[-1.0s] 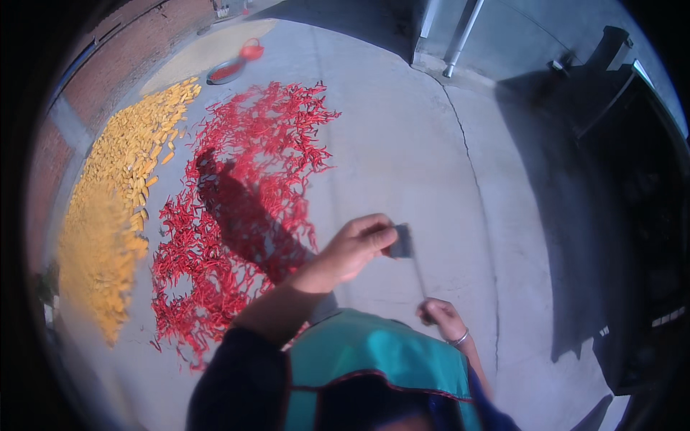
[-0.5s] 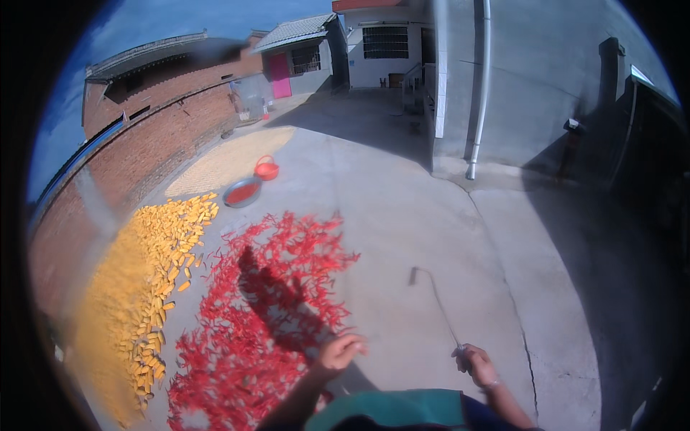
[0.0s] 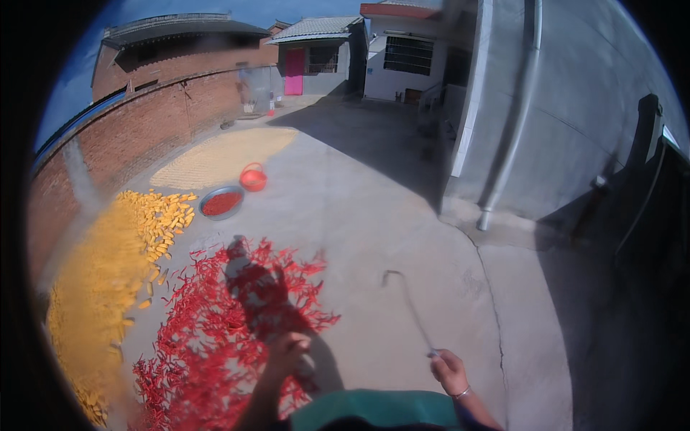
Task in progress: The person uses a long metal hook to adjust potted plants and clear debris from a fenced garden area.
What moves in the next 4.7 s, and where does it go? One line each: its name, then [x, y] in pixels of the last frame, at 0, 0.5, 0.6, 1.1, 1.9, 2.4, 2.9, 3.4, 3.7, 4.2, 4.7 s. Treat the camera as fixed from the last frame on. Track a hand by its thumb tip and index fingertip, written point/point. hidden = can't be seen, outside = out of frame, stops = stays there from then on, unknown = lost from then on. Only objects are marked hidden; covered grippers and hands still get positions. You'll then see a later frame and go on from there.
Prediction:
long metal hook tool with a flat blade: [414, 312] [434, 189] [416, 166] [393, 136] [361, 107] [360, 104] [344, 97] [346, 97] [333, 88] [331, 90] [320, 86]
left hand: [305, 344]/[307, 342] [350, 209]/[350, 208] [343, 190]/[344, 189] [337, 139]/[337, 139] [327, 121]/[327, 121] [330, 109]/[330, 109] [316, 104]/[317, 103] [320, 97]/[321, 96] [311, 96]/[311, 95] [311, 91]/[311, 91] [304, 90]/[304, 90]
right hand: [435, 358]/[431, 359] [435, 211]/[432, 216] [421, 183]/[418, 190] [395, 145]/[393, 150] [363, 114]/[363, 116] [360, 109]/[359, 111] [345, 100]/[344, 102] [345, 99]/[345, 100] [334, 91]/[333, 92] [330, 93]/[330, 94] [322, 88]/[322, 88]

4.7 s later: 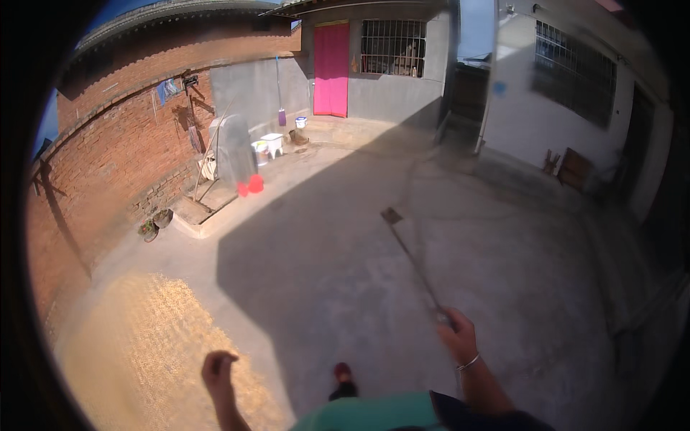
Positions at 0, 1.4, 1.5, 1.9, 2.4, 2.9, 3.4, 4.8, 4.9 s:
long metal hook tool with a flat blade: [415, 266] [398, 123] [401, 123] [388, 102] [388, 101] [377, 94] [368, 88] hidden hidden
left hand: [228, 359]/[228, 356] [349, 119]/[349, 119] [354, 120]/[354, 119] [346, 111]/[346, 112] [353, 103]/[353, 102] [351, 102]/[352, 102] [351, 95]/[351, 95] [354, 76]/[354, 76] [352, 77]/[352, 77]
right hand: [441, 323]/[437, 312] [398, 131]/[397, 132] [399, 132]/[398, 133] [388, 109]/[388, 110] [384, 106]/[386, 107] [373, 100]/[373, 100] [365, 94]/[365, 93] [368, 65]/[368, 65] [366, 69]/[366, 69]

